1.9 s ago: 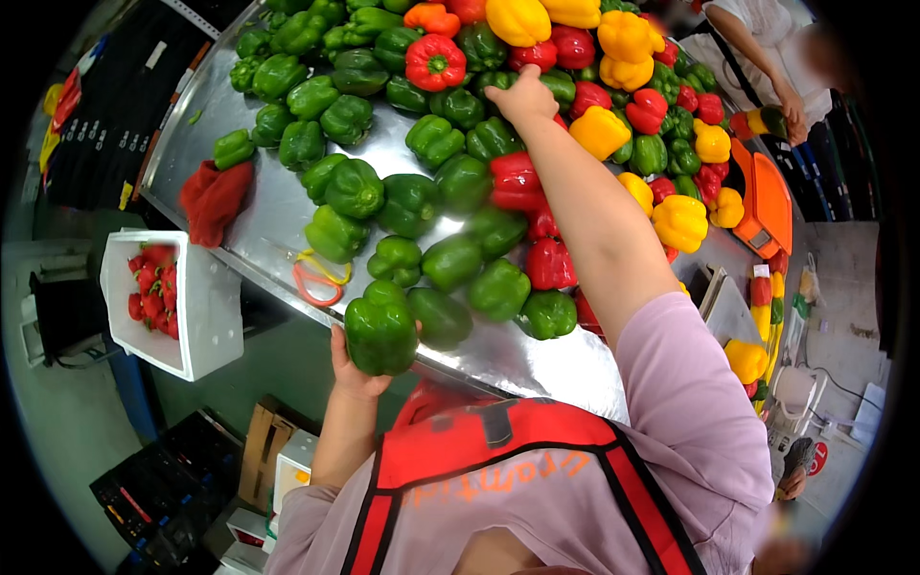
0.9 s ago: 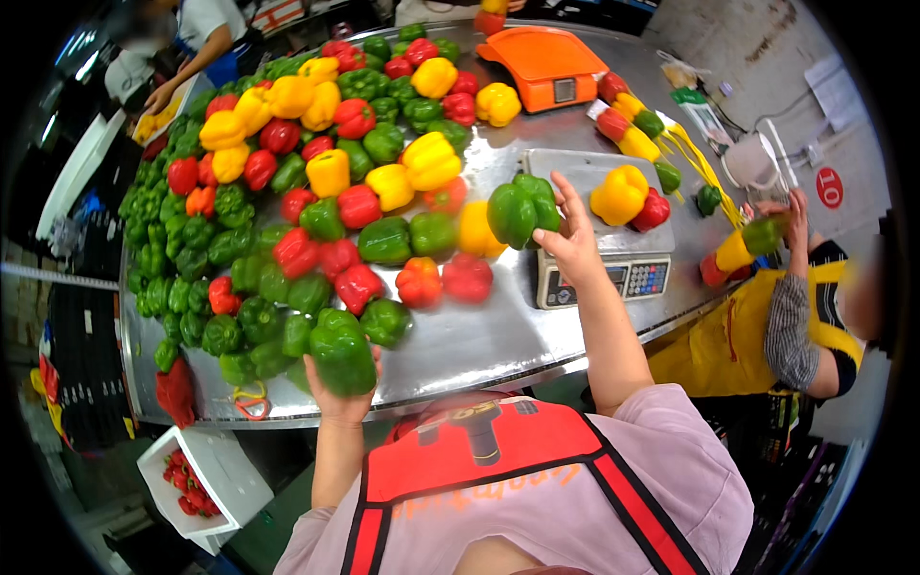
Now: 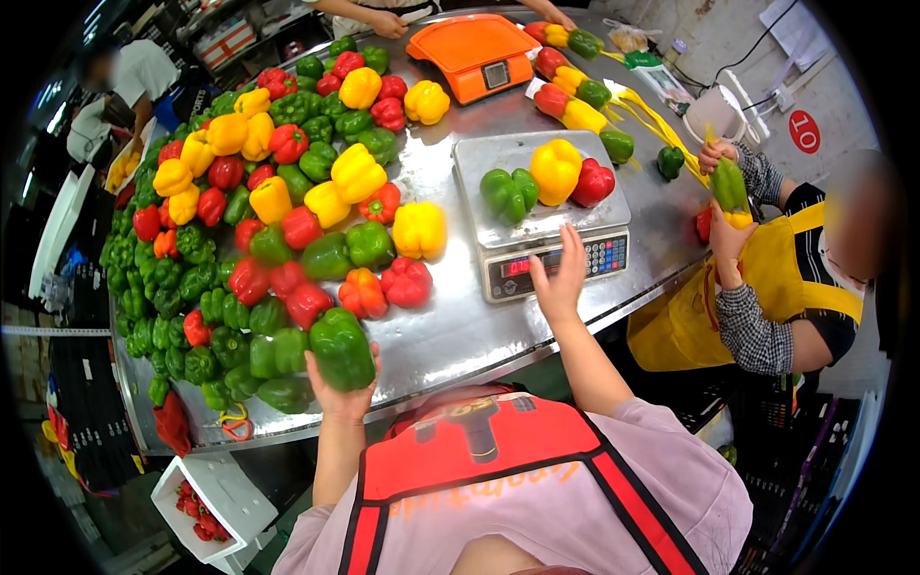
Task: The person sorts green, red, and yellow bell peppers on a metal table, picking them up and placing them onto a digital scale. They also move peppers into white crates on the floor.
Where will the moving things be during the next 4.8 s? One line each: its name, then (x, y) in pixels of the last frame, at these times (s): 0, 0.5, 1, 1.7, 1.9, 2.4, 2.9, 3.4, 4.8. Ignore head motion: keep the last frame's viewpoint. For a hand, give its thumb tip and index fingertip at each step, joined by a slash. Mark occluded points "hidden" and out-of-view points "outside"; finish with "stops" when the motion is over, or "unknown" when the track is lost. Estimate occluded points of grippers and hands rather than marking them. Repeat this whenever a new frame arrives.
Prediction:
large green bell pepper: (341, 349) (313, 321) (296, 309) (292, 312) (293, 313) (289, 314) (289, 315) (297, 315) (291, 348)
dark green bell pepper: (507, 194) (507, 194) (507, 194) (507, 194) (507, 194) (507, 194) (507, 194) (559, 171) (670, 237)
red bell pepper: (592, 183) (592, 183) (591, 183) (643, 230) stops
yellow bell pepper: (555, 171) (555, 171) (555, 171) (555, 171) (555, 171) (637, 158) (644, 201) stops
left hand: (302, 350)/(345, 327) (280, 330)/(318, 303) (266, 320)/(289, 297) (266, 325)/(286, 300) (265, 329)/(285, 302) (265, 327)/(284, 301) (267, 329)/(285, 301) (267, 330)/(289, 304) (261, 371)/(288, 336)
right hand: (537, 259)/(564, 228) (566, 293)/(587, 268) (591, 208)/(619, 176) (629, 234)/(655, 219) (595, 186)/(622, 154) (628, 162)/(660, 147) (634, 194)/(659, 179) (550, 190)/(568, 150) (374, 315)/(366, 267)

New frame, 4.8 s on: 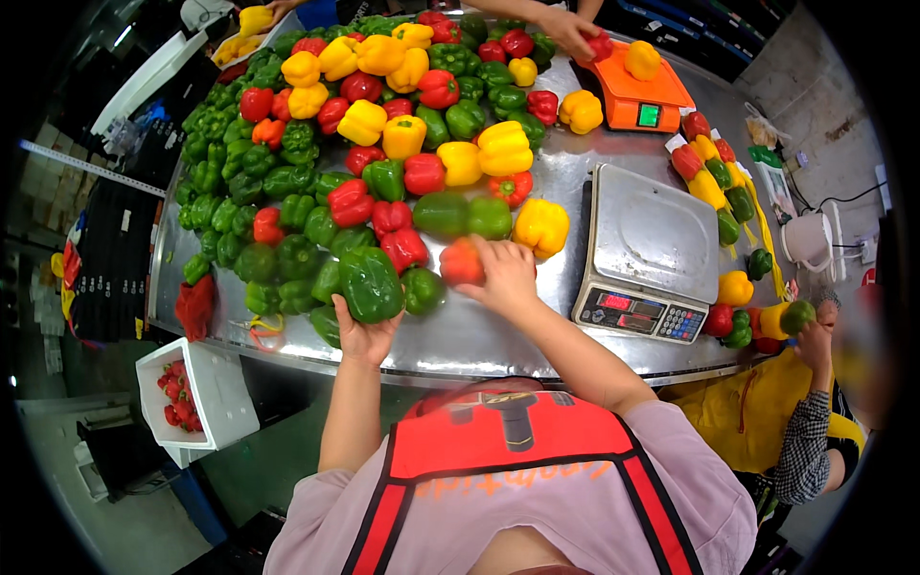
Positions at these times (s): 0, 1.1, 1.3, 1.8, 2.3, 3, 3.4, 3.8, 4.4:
large green bell pepper: (369, 283) (381, 295) (377, 304) (398, 290) (396, 290) (395, 297) (393, 299) (348, 351) (353, 357)
orange-red bell pepper: (463, 263) (700, 255) stops
yellow bell pepper: (505, 148) (520, 141) (527, 148) (623, 203) (663, 236) stops
left hand: (330, 294)/(369, 270) (339, 297)/(384, 280) (335, 310)/(380, 292) (353, 287)/(400, 275) (352, 289)/(397, 272) (354, 293)/(398, 284) (348, 301)/(395, 285) (336, 366)/(354, 338) (377, 377)/(345, 342)
right hand: (464, 285)/(477, 238) (515, 192)/(515, 140) (514, 177)/(521, 126) (617, 214)/(631, 179) (547, 233)/(560, 192) (478, 242)/(476, 195) (483, 239)/(478, 195) (446, 252)/(446, 205) (354, 273)/(331, 257)

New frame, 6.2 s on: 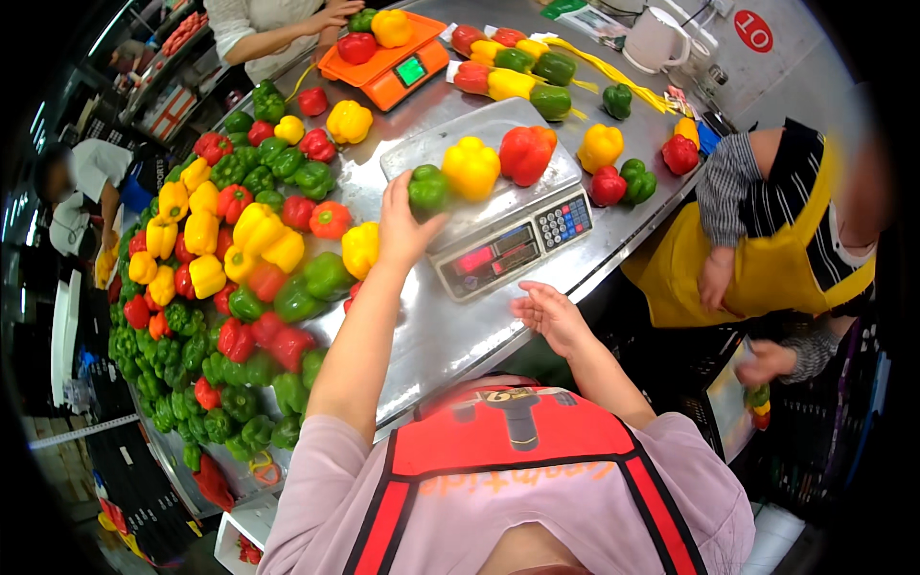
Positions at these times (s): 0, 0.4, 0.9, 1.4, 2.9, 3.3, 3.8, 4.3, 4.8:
small green bell pepper: (427, 190) (428, 192) (428, 192) (428, 192) (365, 360) stops
light green bell pepper: hidden hidden hidden hidden (293, 378) (257, 379) (387, 306) (427, 191) (433, 191)
left hand: (441, 217)/(406, 172) (373, 316)/(344, 294) (385, 337)/(344, 307) (311, 375)/(278, 367) (316, 383)/(286, 380) (248, 390)/(259, 366) (342, 338)/(387, 310) (435, 341)/(425, 320) (467, 346)/(460, 323)
right hand: (533, 289)/(520, 286) (512, 328)/(509, 322) (512, 322)/(509, 313) (466, 206)/(465, 161) (390, 369)/(360, 338) (394, 360)/(372, 321) (405, 331)/(387, 275) (420, 224)/(437, 164) (501, 330)/(504, 303)

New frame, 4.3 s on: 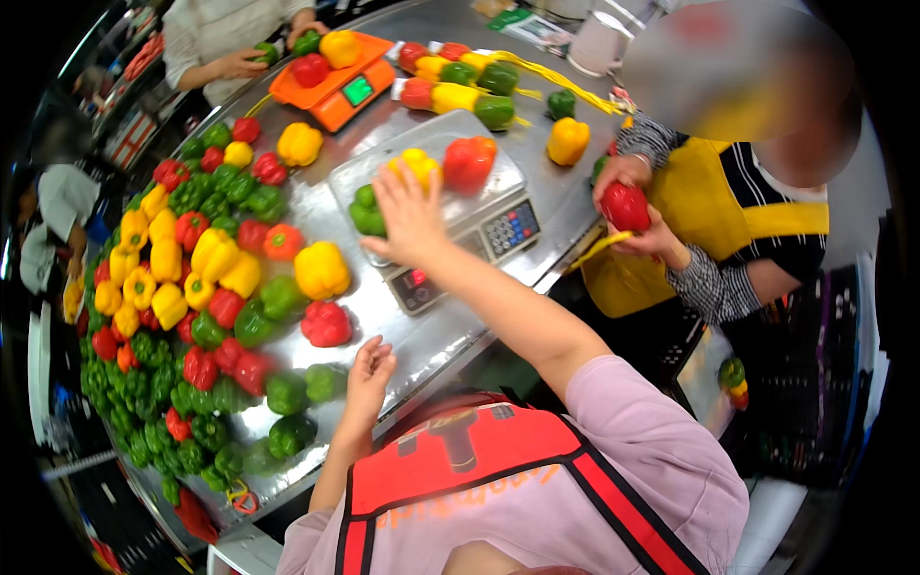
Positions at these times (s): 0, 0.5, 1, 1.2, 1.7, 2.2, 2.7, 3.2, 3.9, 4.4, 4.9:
red bell pepper: (625, 207) (625, 207) (625, 207) (625, 207) (625, 207) (625, 207) (609, 209) (462, 290) (417, 330) (411, 326) (397, 342)
left hand: (390, 357)/(380, 338) (425, 360)/(415, 338) (428, 362)/(420, 341) (429, 362)/(420, 341) (431, 362)/(422, 342) (433, 363)/(424, 345) (435, 347)/(428, 321) (464, 297)/(444, 251) (420, 324)/(416, 304) (397, 326)/(405, 296) (374, 341)/(392, 322)
right hand: (366, 243)/(378, 183) (456, 341)/(455, 314) (460, 346)/(459, 323) (462, 346)/(460, 323) (464, 346)/(462, 323) (529, 287)/(545, 261) (592, 236)/(624, 202) (463, 318)/(480, 256) (428, 354)/(429, 302) (421, 354)/(422, 295) (453, 292)/(461, 243)

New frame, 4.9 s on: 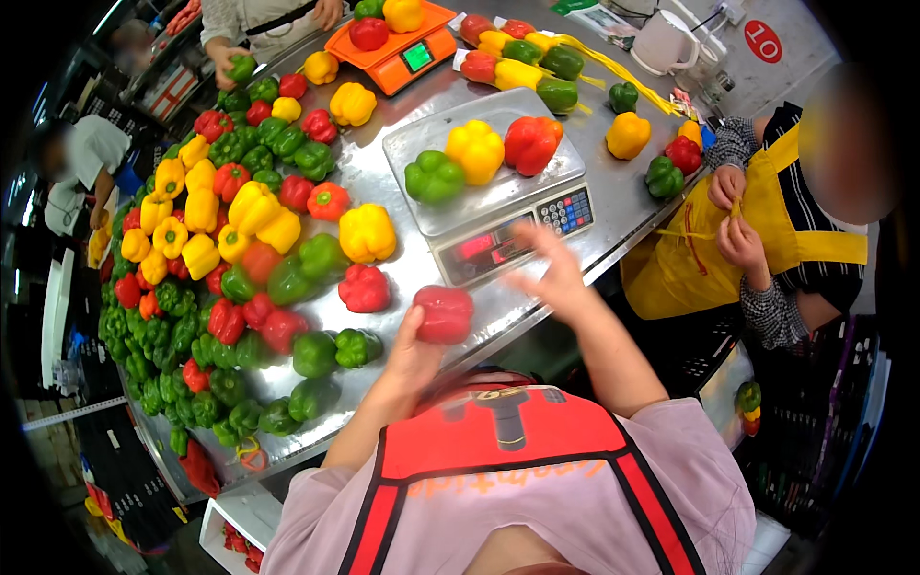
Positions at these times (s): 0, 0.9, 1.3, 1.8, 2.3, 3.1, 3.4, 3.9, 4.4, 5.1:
red bell pepper: (443, 315) (420, 346) (428, 343) (420, 345) (422, 343) (404, 219) (444, 171) stops
orange-red bell pepper: (532, 145) (627, 197) (634, 205) stops
yellow bell pepper: (474, 151) (474, 151) (470, 142) (599, 131) (609, 169) stops
light green bell pepper: (434, 177) (434, 177) (434, 177) (434, 177) (434, 177) (484, 175) (620, 242) (613, 234) (610, 227) (601, 231)
left hand: (417, 310)/(437, 293) (390, 339)/(418, 329) (400, 333)/(427, 326) (392, 336)/(418, 327) (393, 333)/(421, 325) (401, 223)/(374, 197) (464, 185)/(426, 147) (327, 241)/(305, 226) (264, 319)/(254, 309) (324, 307)/(314, 291)
right hand: (506, 270)/(520, 222) (616, 199)/(645, 179) (467, 165)/(483, 118) (588, 130)/(619, 113) (484, 150)/(501, 108) (474, 202)/(509, 150) (601, 253)/(643, 226) (598, 246)/(633, 220) (597, 243)/(628, 213) (579, 149)/(580, 157)

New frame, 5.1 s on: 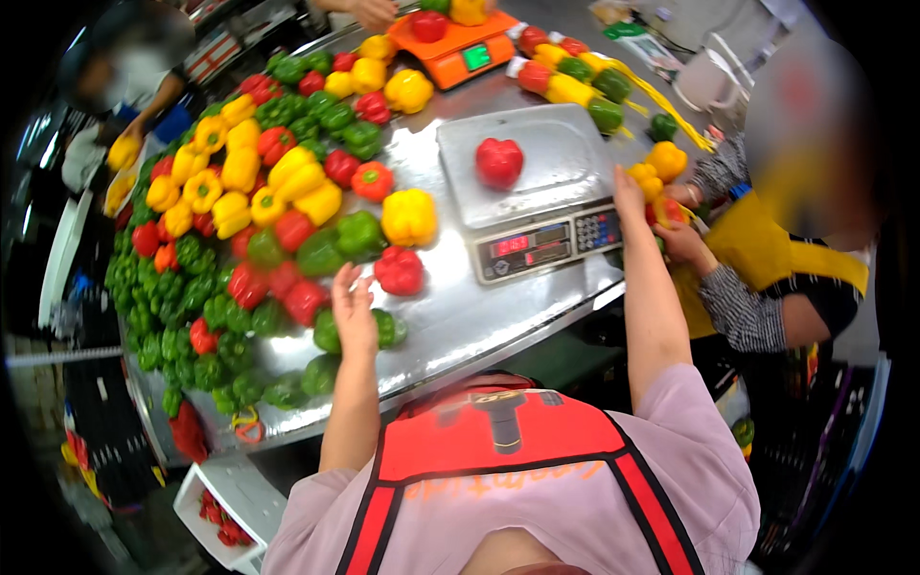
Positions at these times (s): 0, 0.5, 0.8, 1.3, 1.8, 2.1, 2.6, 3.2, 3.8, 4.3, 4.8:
red bell pepper: (499, 162) (499, 162) (499, 162) (499, 162) (499, 162) (499, 162) (499, 162) (499, 162) (499, 162) (484, 158) (370, 326)
large yellow bell pepper: (296, 172) (296, 172) (296, 172) (296, 172) (305, 176) (315, 165) (314, 212) stops
red bell pepper: (249, 285) (249, 285) (249, 285) (249, 285) (249, 285) (249, 285) (253, 282) (364, 286) (562, 153) (545, 145) (545, 145)
left hand: (355, 282)/(346, 266) (311, 318)/(302, 305) (303, 337)/(293, 325) (319, 334)/(306, 323) (286, 361)/(274, 352) (291, 348)/(281, 338) (273, 298)/(238, 273) (382, 327)/(361, 262) (326, 301)/(313, 282) (340, 301)/(328, 282) (336, 308)/(376, 297)
right hand: (613, 165)/(613, 174) (530, 233)/(535, 220) (433, 343)/(428, 334) (405, 238)/(407, 214) (323, 195)/(323, 140) (326, 182)/(338, 149) (291, 285)/(286, 270) (386, 326)/(379, 250) (549, 163)/(593, 143) (474, 181)/(494, 130) (372, 355)/(360, 296)

